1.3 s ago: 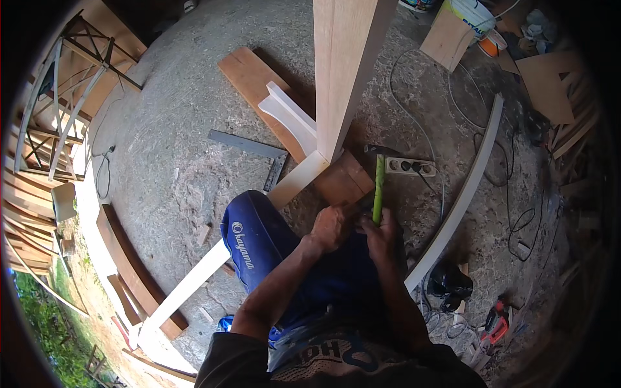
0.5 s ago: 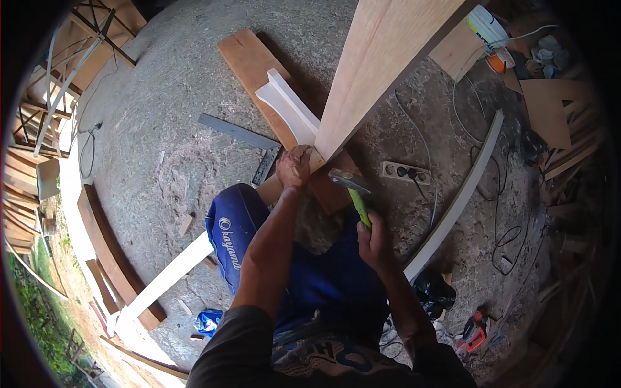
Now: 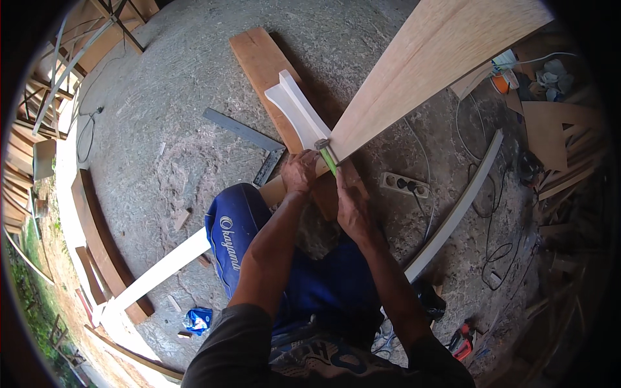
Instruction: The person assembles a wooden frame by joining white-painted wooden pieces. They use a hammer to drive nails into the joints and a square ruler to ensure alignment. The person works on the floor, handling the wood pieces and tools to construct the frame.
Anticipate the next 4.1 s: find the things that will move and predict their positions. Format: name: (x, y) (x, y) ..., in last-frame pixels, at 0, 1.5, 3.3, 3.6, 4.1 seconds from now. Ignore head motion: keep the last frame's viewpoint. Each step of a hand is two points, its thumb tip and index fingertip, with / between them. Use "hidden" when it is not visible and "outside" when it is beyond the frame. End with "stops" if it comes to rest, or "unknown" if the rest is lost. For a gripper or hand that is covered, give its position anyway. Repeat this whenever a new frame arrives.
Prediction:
hammer with green handle: (329, 159) (326, 151) (412, 253) (405, 259) (404, 261)
left hand: (316, 159)/(315, 154) (300, 152)/(296, 163) (293, 160)/(286, 149) (290, 159)/(284, 146) (286, 164)/(280, 150)
right hand: (343, 196)/(341, 168) (344, 192)/(344, 164) (394, 261)/(403, 253) (387, 271)/(392, 265) (422, 295)/(422, 287)

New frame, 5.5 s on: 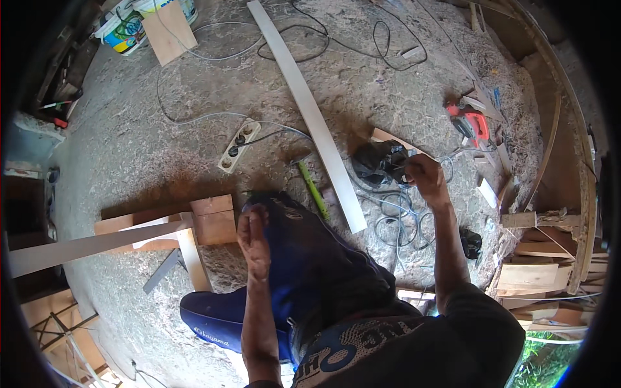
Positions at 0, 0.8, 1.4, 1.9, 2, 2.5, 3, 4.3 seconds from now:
hammer with green handle: (310, 182) (310, 182) (310, 182) (310, 182) (310, 182) (319, 169) (301, 164) (193, 231)
small nail: hidden hidden hidden (257, 226) (253, 226) (190, 234) (193, 230) (195, 230)
left hand: (253, 213)/(260, 206) (265, 211)/(297, 208) (270, 218)/(274, 210) (262, 227)/(259, 222) (257, 224)/(255, 221) (191, 237)/(192, 235) (194, 232)/(192, 231) (196, 232)/(194, 231)
right hand: (408, 166)/(405, 165) (302, 220)/(294, 214) (282, 222)/(277, 219) (258, 218)/(265, 215) (254, 217)/(257, 213) (323, 190)/(322, 171) (312, 183)/(314, 177) (224, 221)/(202, 222)

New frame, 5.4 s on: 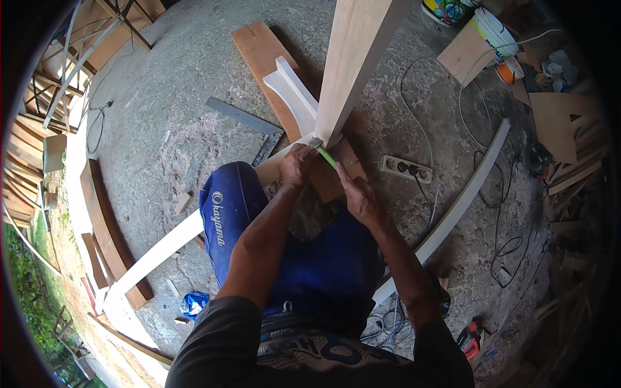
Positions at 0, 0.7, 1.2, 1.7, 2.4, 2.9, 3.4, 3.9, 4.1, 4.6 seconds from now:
hammer with green handle: (327, 156) (337, 165) (326, 156) (349, 177) (323, 153) (349, 184) (351, 182) (391, 226) (391, 235) (391, 235)
left hand: (315, 155)/(312, 149) (290, 146)/(289, 141) (292, 149)/(291, 141) (291, 146)/(291, 142) (291, 141)/(289, 135) (278, 124)/(281, 124) (293, 131)/(293, 128) (324, 180)/(326, 173) (318, 196)/(320, 193) (326, 208)/(324, 201)
right hand: (348, 185)/(338, 162) (348, 193)/(346, 172) (345, 188)/(339, 167) (350, 183)/(346, 165) (341, 174)/(333, 153) (357, 214)/(360, 192) (359, 210)/(363, 188) (388, 241)/(388, 238) (423, 296)/(425, 293) (420, 290)/(428, 289)

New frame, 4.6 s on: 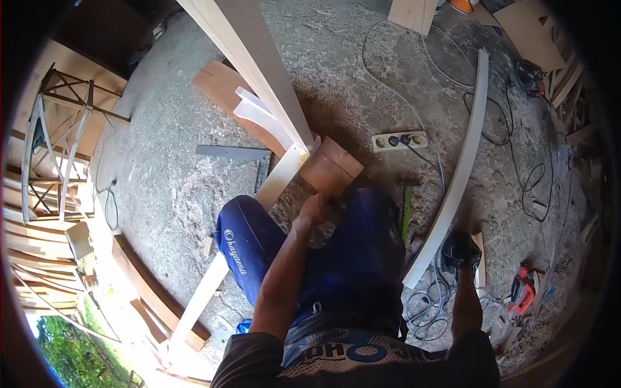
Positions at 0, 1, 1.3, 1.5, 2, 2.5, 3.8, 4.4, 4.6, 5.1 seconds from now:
hammer with green handle: (407, 209) hidden hidden hidden (411, 200) (322, 164) (287, 155) (287, 148) (287, 149) (293, 149)
small nail: hidden hidden (363, 186) (299, 156) (291, 151) (293, 151) hidden hidden hidden hidden
left hand: (336, 207)/(333, 200) (413, 220)/(417, 214) (365, 191)/(368, 189) (298, 155)/(300, 156) (290, 152)/(289, 151) (292, 154)/(290, 152) (278, 155)/(283, 169) (282, 155)/(288, 166) (292, 153)/(291, 160) (292, 153)/(291, 160)
right hand: (459, 252)/(468, 249) (436, 229)/(429, 236) (373, 183)/(369, 190) (396, 190)/(400, 183) (409, 213)/(412, 210) (355, 190)/(346, 167) (324, 175)/(310, 155) (329, 167)/(313, 149) (328, 169)/(312, 148) (331, 172)/(317, 152)

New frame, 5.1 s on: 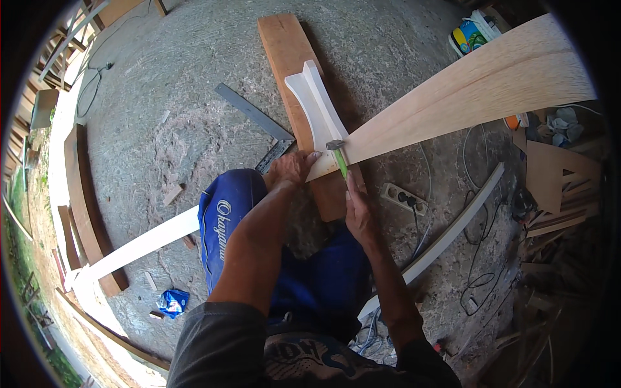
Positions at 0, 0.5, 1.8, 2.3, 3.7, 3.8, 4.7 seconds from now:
hammer with green handle: (340, 160) (342, 162) (336, 158) (367, 212) (343, 174) (342, 172) (335, 166)
left hand: (317, 154)/(308, 158) (307, 149)/(299, 162) (306, 145)/(298, 161) (325, 205)/(320, 199) (309, 164)/(306, 166) stops
right hand: (348, 197)/(351, 173) (350, 197)/(352, 174) (343, 193)/(345, 169) (363, 241)/(372, 221) (345, 211)/(353, 188) (344, 209)/(351, 186) (341, 195)/(344, 170)

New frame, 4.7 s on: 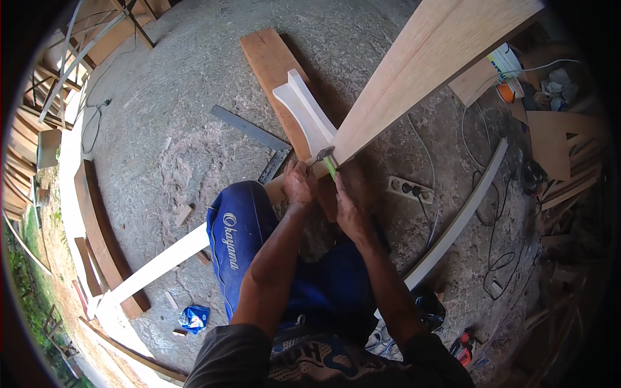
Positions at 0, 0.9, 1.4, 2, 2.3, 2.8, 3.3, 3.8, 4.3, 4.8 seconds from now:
hammer with green handle: (330, 166) (345, 164) (345, 172) (346, 171) (341, 174) (339, 178) (337, 180) (399, 256) hidden hidden
thin metal nail punch: (312, 164) (318, 162) (320, 167) (323, 169) (322, 168) (318, 173) (318, 173) (200, 156) (195, 205) (201, 207)
left hand: (309, 170)/(307, 170) (314, 167)/(311, 166) (317, 170)/(313, 169) (318, 173)/(315, 171) (317, 173)/(313, 173) (314, 177)/(311, 175) (313, 174)/(310, 172) (198, 165)/(202, 169) (203, 212)/(202, 213) (209, 214)/(207, 214)
right hand: (340, 193)/(339, 169) (350, 196)/(352, 175) (352, 207)/(354, 184) (351, 206)/(354, 183) (348, 210)/(351, 187) (348, 210)/(349, 186) (349, 213)/(351, 190) (393, 268)/(403, 253) (384, 218)/(387, 202) (323, 232)/(317, 219)

